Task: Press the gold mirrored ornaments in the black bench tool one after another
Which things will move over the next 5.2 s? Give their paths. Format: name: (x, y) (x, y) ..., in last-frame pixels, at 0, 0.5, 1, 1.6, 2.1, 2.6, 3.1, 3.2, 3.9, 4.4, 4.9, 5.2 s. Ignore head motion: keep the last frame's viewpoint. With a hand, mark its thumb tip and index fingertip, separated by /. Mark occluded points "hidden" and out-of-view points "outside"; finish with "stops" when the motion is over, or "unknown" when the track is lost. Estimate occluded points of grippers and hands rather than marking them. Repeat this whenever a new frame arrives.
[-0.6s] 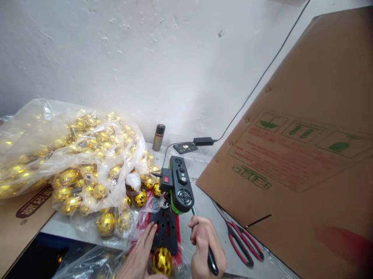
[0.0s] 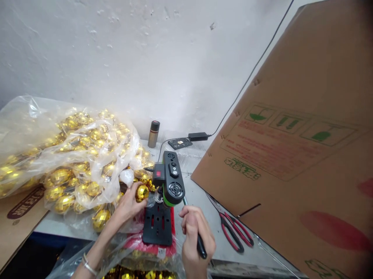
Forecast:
black press lever handle: (200, 245) (203, 237) (203, 241) (192, 255) (191, 255) (185, 252) (203, 242) (201, 242) (199, 246) (196, 245) (196, 244) (200, 242)
gold mirrored ball ornament: (142, 193) (148, 214) (156, 217) (160, 219) (161, 219) (161, 217) (160, 219) (159, 219) hidden hidden hidden hidden
gold mirrored ball ornament: hidden (129, 186) (129, 186) (129, 186) (129, 186) (129, 186) (129, 186) (129, 186) (128, 188) (141, 194) (148, 197) (147, 197)
left hand: (145, 199)/(143, 186) (152, 210)/(149, 206) (158, 224)/(159, 209) (165, 223)/(160, 214) (163, 223)/(160, 214) (164, 222)/(161, 212) (163, 224)/(161, 210) (162, 225)/(160, 210) (134, 198)/(138, 192) (146, 194)/(144, 187) (153, 193)/(150, 188) (151, 195)/(148, 189)
right hand: (191, 215)/(181, 231) (191, 207)/(182, 223) (191, 211)/(181, 222) (187, 228)/(175, 236) (187, 230)/(174, 240) (182, 231)/(172, 239) (193, 211)/(183, 228) (193, 211)/(183, 228) (189, 214)/(181, 231) (189, 216)/(179, 230) (188, 216)/(178, 232) (191, 213)/(181, 229)

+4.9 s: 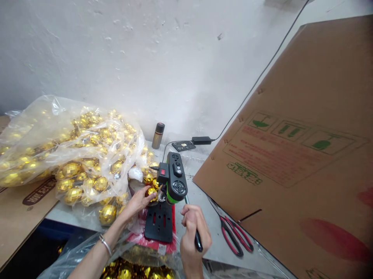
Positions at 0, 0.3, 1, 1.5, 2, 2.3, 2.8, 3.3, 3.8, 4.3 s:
black press lever handle: (197, 239) (201, 236) (201, 238) (202, 239) (193, 250) (193, 250) (192, 250) (183, 244) (203, 234) (198, 240)
gold mirrored ball ornament: (152, 195) (151, 194) (158, 209) (162, 214) (163, 215) (163, 215) (163, 215) (162, 214) (158, 233) hidden
left hand: (156, 192)/(153, 187) (154, 193)/(151, 188) (160, 213)/(157, 200) (164, 221)/(161, 206) (165, 222)/(162, 207) (165, 223)/(163, 207) (165, 223)/(163, 207) (165, 221)/(164, 206) (160, 239)/(159, 214) (162, 187)/(163, 181)
right hand: (190, 213)/(180, 227) (194, 209)/(183, 223) (193, 210)/(183, 223) (192, 211)/(183, 222) (187, 225)/(177, 232) (188, 224)/(177, 233) (188, 225)/(177, 233) (185, 223)/(175, 231) (195, 205)/(185, 216) (192, 213)/(181, 224)

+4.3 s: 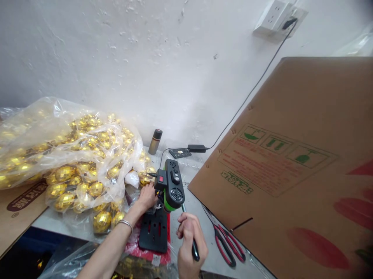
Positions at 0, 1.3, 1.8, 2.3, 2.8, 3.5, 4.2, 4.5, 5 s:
black press lever handle: (194, 249) (198, 247) (196, 252) (187, 261) (187, 261) (200, 245) (191, 253) (196, 249) (199, 241)
gold mirrored ball ornament: (153, 190) (155, 222) (156, 223) (157, 223) (157, 223) (156, 238) hidden hidden hidden
gold mirrored ball ornament: (145, 181) (145, 181) (145, 181) (145, 181) (145, 181) (145, 181) (147, 184) (146, 195) (152, 217)
left hand: (157, 194)/(159, 187) (155, 232)/(154, 217) (159, 231)/(156, 219) (159, 233)/(157, 221) (160, 232)/(158, 220) (153, 261)/(153, 223) (150, 191)/(151, 182) (148, 193)/(146, 189) (153, 215)/(150, 208)
right hand: (189, 221)/(177, 232) (189, 218)/(179, 226) (188, 223)/(177, 234) (183, 234)/(172, 241) (181, 234)/(170, 239) (191, 217)/(180, 229) (186, 226)/(176, 238) (189, 219)/(178, 232) (191, 213)/(181, 227)

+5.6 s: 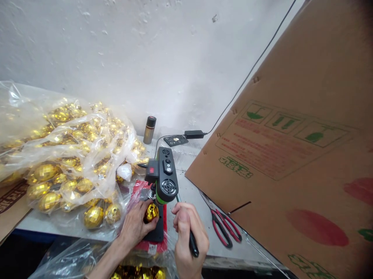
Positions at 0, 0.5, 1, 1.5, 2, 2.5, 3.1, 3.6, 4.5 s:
black press lever handle: (192, 243) (182, 252) (182, 251) (179, 251) (178, 250) (182, 245) (181, 246) (181, 246) (186, 244)
gold mirrored ball ornament: (151, 213) (151, 212) (151, 212) (151, 212) (152, 213) (137, 275) hidden hidden hidden
gold mirrored ball ornament: hidden hidden hidden hidden hidden hidden hidden (137, 179) (144, 205)
left hand: (151, 217)/(153, 203) (152, 220)/(154, 208) (153, 221)/(155, 207) (153, 218)/(154, 206) (154, 214)/(152, 202) (131, 217)/(134, 203) unknown
right hand: (183, 213)/(171, 223) (178, 226)/(167, 235) (177, 227)/(165, 237) (177, 224)/(164, 232) (178, 221)/(164, 229) (178, 218)/(166, 228) (177, 217)/(166, 230) (178, 219)/(167, 229) (179, 214)/(168, 225)

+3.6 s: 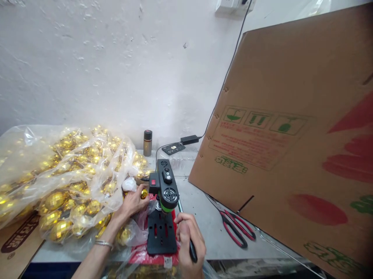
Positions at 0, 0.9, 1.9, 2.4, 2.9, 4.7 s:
black press lever handle: (192, 250) (195, 247) (195, 254) (194, 259) (194, 259) (192, 250)
gold mirrored ball ornament: (143, 194) (153, 219) (163, 227) (163, 228) (163, 228) hidden
left hand: (146, 195)/(146, 188) (157, 217)/(152, 211) (167, 232)/(163, 221) (165, 235)/(164, 222) (166, 234)/(164, 223) (140, 197)/(141, 188)
right hand: (185, 224)/(176, 236) (185, 218)/(177, 231) (185, 229)/(176, 240) (186, 233)/(175, 239) (186, 233)/(176, 242) (185, 225)/(177, 241)

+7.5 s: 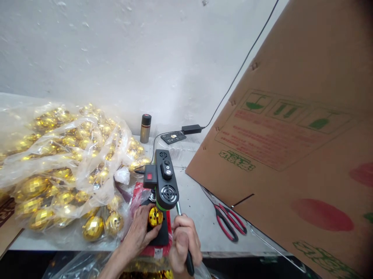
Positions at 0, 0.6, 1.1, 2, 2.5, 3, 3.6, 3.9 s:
black press lever handle: (189, 262) (188, 260) (187, 258) (194, 255) (190, 253) (190, 254) (200, 244) (199, 245)
gold mirrored ball ornament: (155, 217) (155, 216) (156, 215) (147, 240) hidden hidden hidden hidden
gold mirrored ball ornament: hidden hidden hidden hidden hidden (136, 182) (142, 214) (144, 208)
left hand: (156, 224)/(155, 210) (157, 223)/(156, 206) (157, 222)/(155, 205) (145, 228)/(145, 209) unknown
right hand: (182, 231)/(170, 240) (181, 231)/(168, 238) (181, 230)/(170, 239) (185, 220)/(172, 231) (183, 222)/(169, 237) (183, 223)/(170, 236) (188, 211)/(176, 230) (187, 213)/(177, 232)

